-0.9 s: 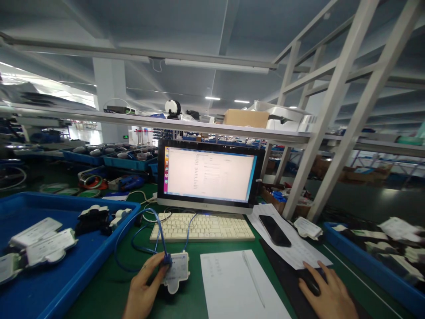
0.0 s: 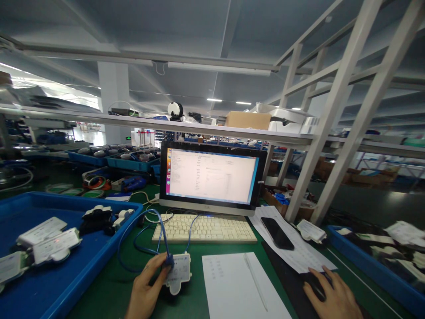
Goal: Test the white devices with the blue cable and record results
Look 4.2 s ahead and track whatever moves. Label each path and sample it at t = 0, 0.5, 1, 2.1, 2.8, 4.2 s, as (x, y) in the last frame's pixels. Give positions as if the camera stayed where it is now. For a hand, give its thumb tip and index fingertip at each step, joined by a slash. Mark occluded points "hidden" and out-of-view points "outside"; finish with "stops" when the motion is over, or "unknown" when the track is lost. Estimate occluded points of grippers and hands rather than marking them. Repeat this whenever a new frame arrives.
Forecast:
blue cable: (145, 239) (142, 238) (138, 243) stops
white pen: (256, 283) (256, 283) (254, 276) (239, 272) (239, 280) (241, 278)
black computer mouse: (319, 286) (319, 285) (328, 296) stops
left hand: (168, 270)/(169, 258) (164, 267)/(160, 256) (153, 260)/(151, 252) stops
right hand: (308, 284)/(310, 271) (306, 282)/(307, 269) (253, 280)/(261, 286) (219, 273)/(224, 278) (220, 279)/(227, 287) (223, 278)/(229, 288)

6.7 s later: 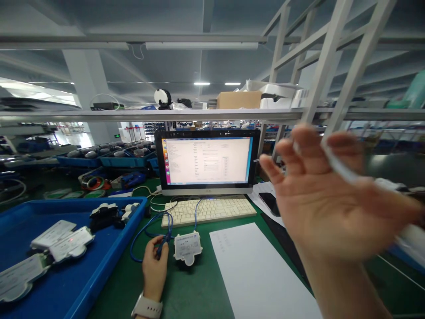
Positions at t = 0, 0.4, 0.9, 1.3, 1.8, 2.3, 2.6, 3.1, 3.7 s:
white pen: (342, 168) (256, 234) (252, 241) stops
right hand: (311, 175)/(299, 158) (240, 230)/(237, 230) (237, 239)/(244, 244) (235, 243)/(241, 248) (235, 244)/(242, 249) (235, 244)/(242, 248) stops

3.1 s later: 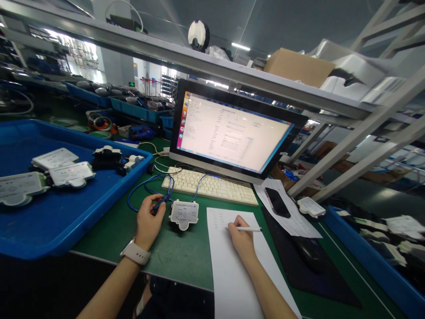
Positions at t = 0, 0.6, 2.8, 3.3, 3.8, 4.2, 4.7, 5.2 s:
white and black device: hidden hidden outside outside (238, 220) (184, 208) (186, 208) (186, 214)
right hand: (231, 225)/(238, 231) (232, 225)/(239, 231) outside outside (251, 217)/(251, 203) (194, 205)/(195, 198) (240, 201)/(229, 200) (247, 201)/(237, 200)

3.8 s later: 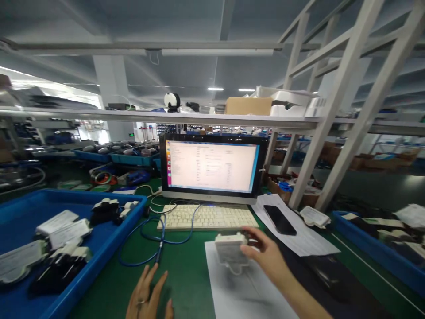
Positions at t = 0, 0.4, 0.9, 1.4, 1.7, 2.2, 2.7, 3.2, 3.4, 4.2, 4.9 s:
white and black device: (232, 251) (181, 249) (181, 248) (182, 254) (180, 249) stops
left hand: (164, 293)/(167, 272) (166, 294)/(169, 271) (180, 266)/(185, 251) (179, 272)/(185, 257) (177, 266)/(183, 253) stops
right hand: (242, 244)/(243, 229) (189, 243)/(191, 234) (232, 229)/(223, 230) (240, 226)/(232, 228) (240, 226)/(232, 229) (239, 225)/(243, 246) (237, 225)/(240, 245) stops

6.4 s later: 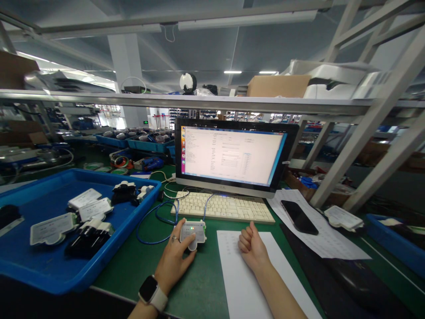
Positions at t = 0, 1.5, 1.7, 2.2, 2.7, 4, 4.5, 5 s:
blue cable: (158, 218) (165, 200) (165, 200) (165, 202) (164, 202) (164, 203) (156, 202) (156, 204)
black computer mouse: (355, 279) (355, 279) (355, 279) (349, 277) (342, 274) (342, 274) (346, 274) (350, 283)
left hand: (191, 248)/(195, 237) (186, 227)/(185, 220) (186, 227)/(186, 219) (187, 229)/(187, 222) (186, 231)/(186, 223) (186, 231)/(186, 223) (180, 227)/(177, 220) (174, 224)/(172, 219)
right hand: (251, 217)/(253, 237) (253, 217)/(254, 237) (278, 218)/(279, 241) (335, 272)/(333, 255) (330, 271)/(325, 255) (330, 270)/(327, 254) (335, 270)/(334, 257) (253, 263)/(262, 265)

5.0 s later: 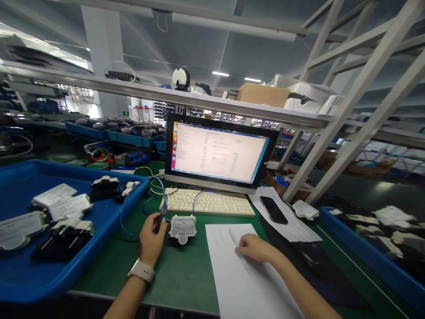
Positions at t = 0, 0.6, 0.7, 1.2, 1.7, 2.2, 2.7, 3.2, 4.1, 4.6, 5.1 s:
white pen: (239, 249) (235, 242) (234, 242) (233, 243) (233, 243) (233, 242) (237, 241) (244, 235) (245, 241) stops
right hand: (237, 252)/(245, 252) (222, 239)/(224, 242) (223, 240)/(228, 246) (223, 243)/(229, 250) (224, 243)/(229, 250) (225, 242)/(230, 250) (227, 239)/(233, 247) (231, 233)/(232, 235) (231, 237)/(235, 245) (232, 237)/(235, 244) (232, 242)/(235, 247)

